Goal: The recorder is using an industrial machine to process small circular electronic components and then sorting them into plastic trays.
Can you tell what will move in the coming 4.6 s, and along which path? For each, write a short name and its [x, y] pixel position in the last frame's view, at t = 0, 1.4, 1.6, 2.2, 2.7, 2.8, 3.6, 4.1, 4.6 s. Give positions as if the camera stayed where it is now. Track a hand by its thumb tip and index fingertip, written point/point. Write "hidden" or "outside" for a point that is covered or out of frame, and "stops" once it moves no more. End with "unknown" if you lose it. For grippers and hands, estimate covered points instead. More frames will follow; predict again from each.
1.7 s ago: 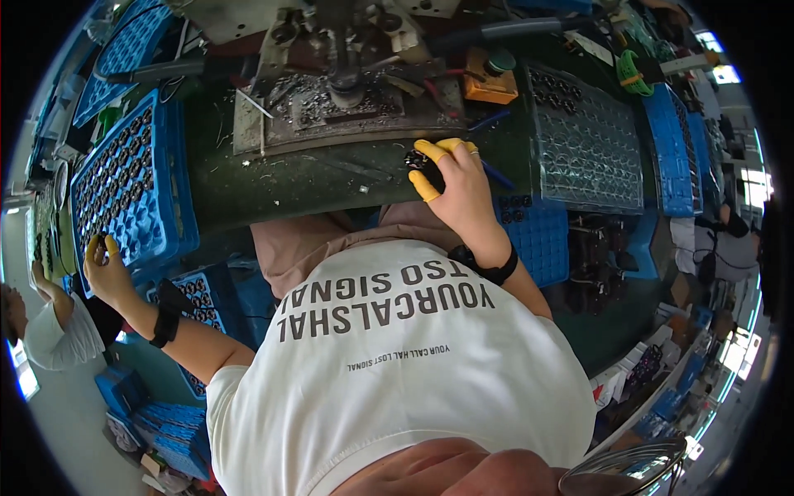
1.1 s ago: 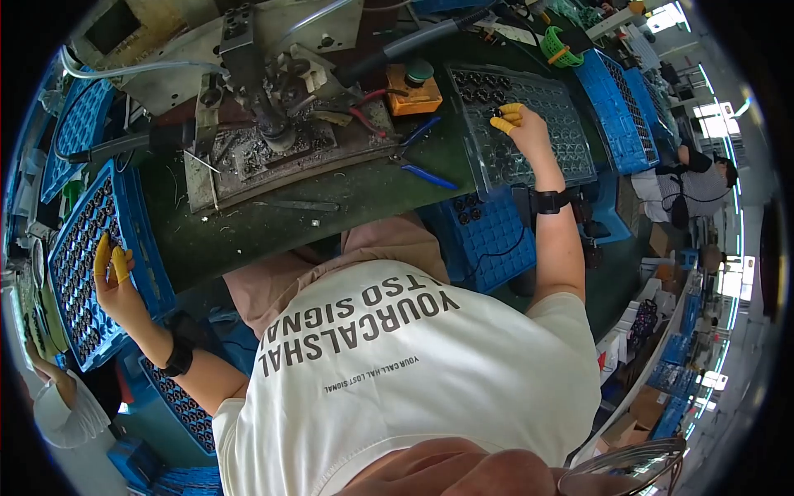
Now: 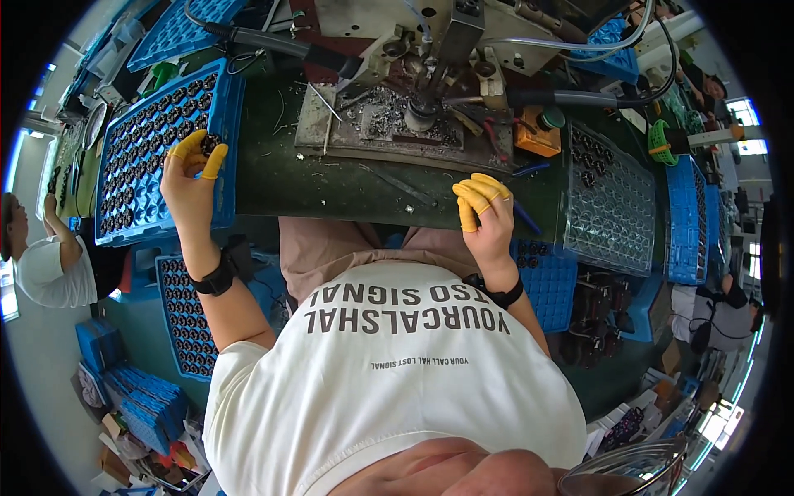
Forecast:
black circular electronic component: [423, 108] [521, 142] [530, 149] [546, 149] [425, 123] [426, 122] [550, 134] [599, 165] [582, 184]
black circular electronic component: [211, 145] [421, 105] [421, 103] [420, 105] [399, 115] [400, 115] [423, 109] stops
left hand: [222, 150]/[203, 133] [432, 124]/[416, 86] [434, 122]/[416, 85] [433, 121]/[419, 86] [429, 123]/[424, 89] [432, 125]/[426, 89] [294, 129]/[287, 112] [130, 210]/[119, 207] [138, 177]/[126, 169]
right hand: [460, 198]/[461, 189] [509, 155]/[533, 135] [519, 160]/[541, 140] [532, 158]/[557, 145] [414, 146]/[434, 104] [415, 145]/[435, 101] [543, 140]/[569, 122] [590, 167]/[605, 160] [575, 185]/[587, 176]

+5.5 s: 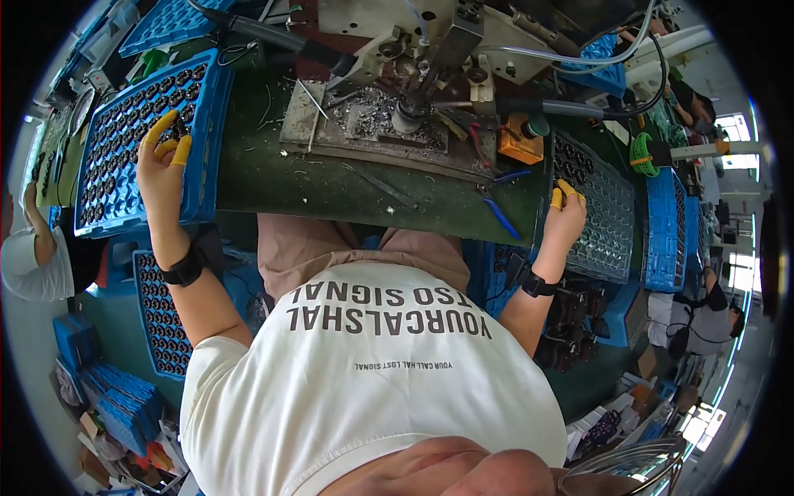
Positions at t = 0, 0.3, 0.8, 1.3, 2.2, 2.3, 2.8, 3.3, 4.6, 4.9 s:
black circular electronic component: [411, 110] [411, 110] [411, 110] [411, 110] [503, 154] [512, 160] [531, 155] [537, 145] [580, 200] [577, 192]
black circular electronic component: [179, 129] [178, 127] [183, 129] [188, 132] [412, 106] stops
left hand: [185, 140]/[168, 120] [186, 136]/[169, 117] [191, 139]/[174, 122] [195, 142]/[179, 125] [428, 126]/[414, 88] [430, 122]/[414, 85] [431, 128]/[410, 91] [318, 126]/[305, 83] [181, 129]/[169, 110] [182, 135]/[168, 116]
right hand: [558, 191]/[563, 184] [558, 190]/[562, 181] [559, 191]/[563, 182] [528, 165]/[540, 153] [482, 160]/[511, 143] [492, 165]/[520, 149] [510, 158]/[536, 146] [523, 144]/[545, 130] [574, 202]/[584, 192] [578, 207]/[587, 197]

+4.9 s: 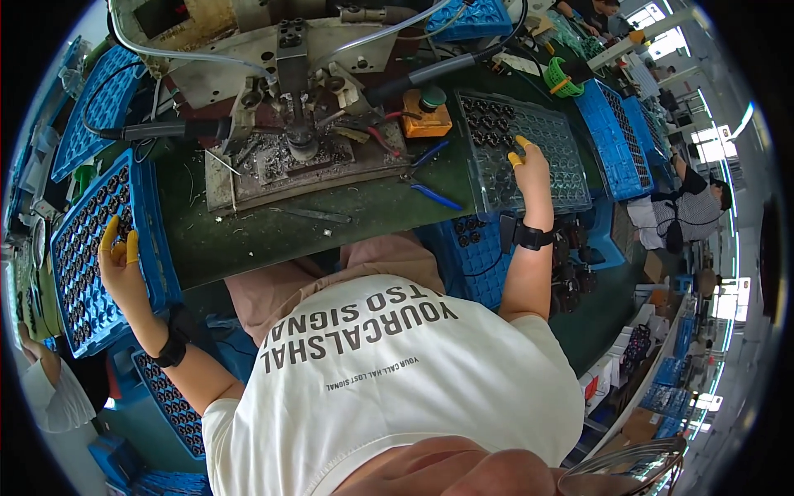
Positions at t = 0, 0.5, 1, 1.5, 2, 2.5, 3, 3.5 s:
black circular electronic component: [301, 139] [301, 139] [301, 139] [301, 139] [298, 134] [302, 133] [376, 135] [429, 116]
black circular electronic component: [124, 228] [125, 230] [132, 231] [134, 232] [137, 232] [135, 229] [291, 137] [303, 135]
left hand: [131, 237]/[113, 224] [134, 234]/[114, 224] [142, 236]/[123, 223] [145, 236]/[126, 222] [147, 237]/[128, 223] [146, 235]/[125, 220] [311, 148]/[291, 115] [320, 147]/[298, 120]
right hand: [514, 156]/[519, 142] [410, 167]/[412, 148] [387, 178]/[389, 154] [347, 171]/[357, 135] [298, 153]/[315, 115] [302, 155]/[320, 111] [365, 150]/[383, 118] [415, 126]/[434, 104]

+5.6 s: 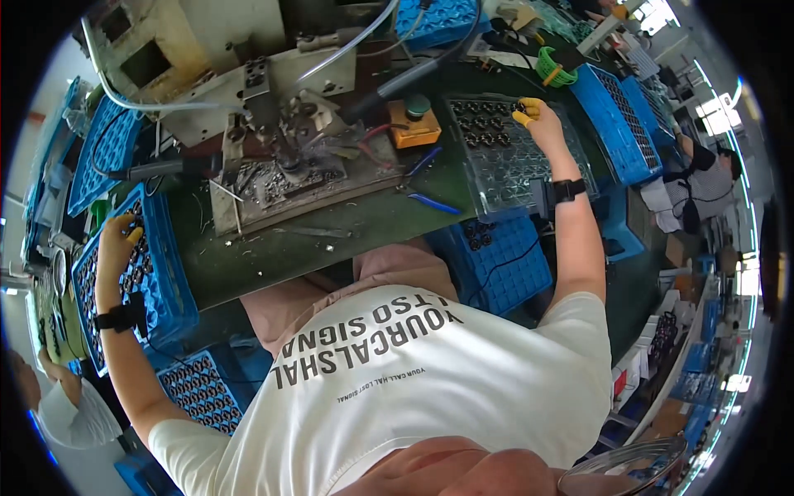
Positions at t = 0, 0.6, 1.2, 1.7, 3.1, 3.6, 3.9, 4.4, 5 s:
black circular electronic component: [290, 161] [290, 161] [290, 161] [290, 161] [298, 155] [386, 151] [391, 153] [407, 125] [437, 127]
black circular electronic component: [130, 227] [105, 229] [152, 254] [164, 254] [173, 246] [288, 159] stops
left hand: [135, 236]/[130, 220] [109, 241]/[98, 221] [161, 261]/[145, 248] [171, 261]/[155, 248] [188, 248]/[166, 231] [308, 169]/[284, 142] [311, 172]/[288, 145] [306, 179]/[274, 139] [139, 213]/[130, 201]
right hand: [505, 113]/[513, 101] [516, 115]/[522, 99] [371, 200]/[368, 179] [367, 203]/[363, 181] [307, 172]/[313, 136] [383, 165]/[397, 136] [389, 166]/[404, 140] [407, 135]/[420, 111] [440, 135]/[445, 110]

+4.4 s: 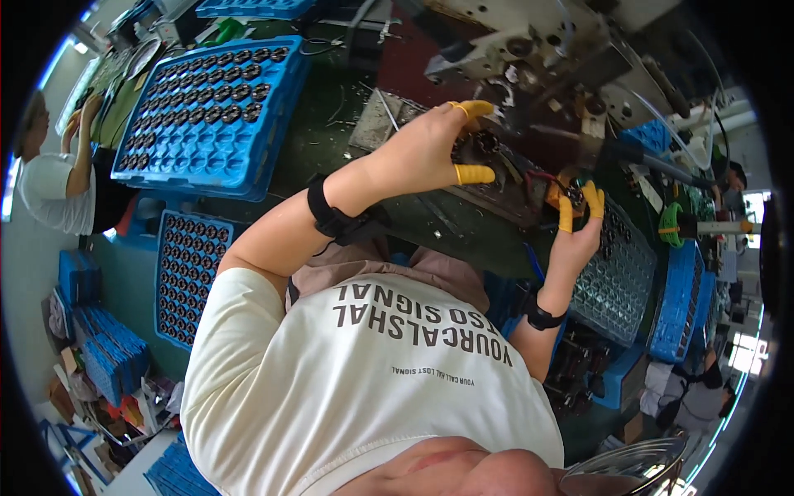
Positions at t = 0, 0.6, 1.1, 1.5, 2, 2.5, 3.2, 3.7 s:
black circular electronic component: [574, 196] [590, 216] [621, 242] hidden hidden hidden hidden hidden
black circular electronic component: hidden hidden [266, 32] [260, 92] [287, 107] [295, 115] [296, 120] [309, 113]
left hand: [484, 170]/[484, 114] [276, 57]/[274, 41] [264, 37]/[265, 22] [260, 110]/[261, 77] [295, 118]/[285, 93] [300, 128]/[292, 102] [304, 131]/[296, 106] [322, 128]/[313, 98]
right hand: [563, 199]/[586, 191] [582, 221]/[600, 206] [615, 244]/[623, 239] [619, 245]/[634, 235] [498, 226]/[506, 213] [495, 226]/[501, 213] [496, 223]/[503, 211] [483, 159]/[513, 137]

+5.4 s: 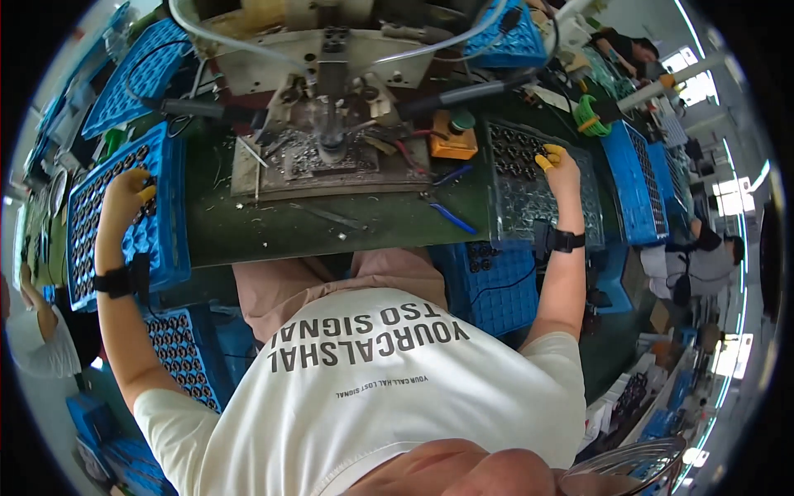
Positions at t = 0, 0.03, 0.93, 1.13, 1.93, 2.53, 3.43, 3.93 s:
black circular electronic component: [331, 145] [331, 145] [331, 145] [331, 145] [331, 145] [331, 145] [435, 163] [452, 137]
black circular electronic component: [148, 182] [152, 179] [174, 193] [179, 196] [188, 200] [189, 198] [338, 134] [339, 135]
left hand: [153, 184]/[150, 167] [151, 184]/[149, 168] [179, 207]/[166, 180] [186, 205]/[173, 181] [196, 209]/[182, 187] [197, 208]/[183, 186] [347, 146]/[336, 115] [354, 157]/[330, 118]
right hand: [538, 157]/[547, 147] [542, 161]/[551, 152] [542, 163]/[552, 148] [475, 180]/[479, 165] [386, 208]/[380, 197] [382, 202]/[380, 192] [428, 174]/[449, 151] [445, 147]/[465, 128]

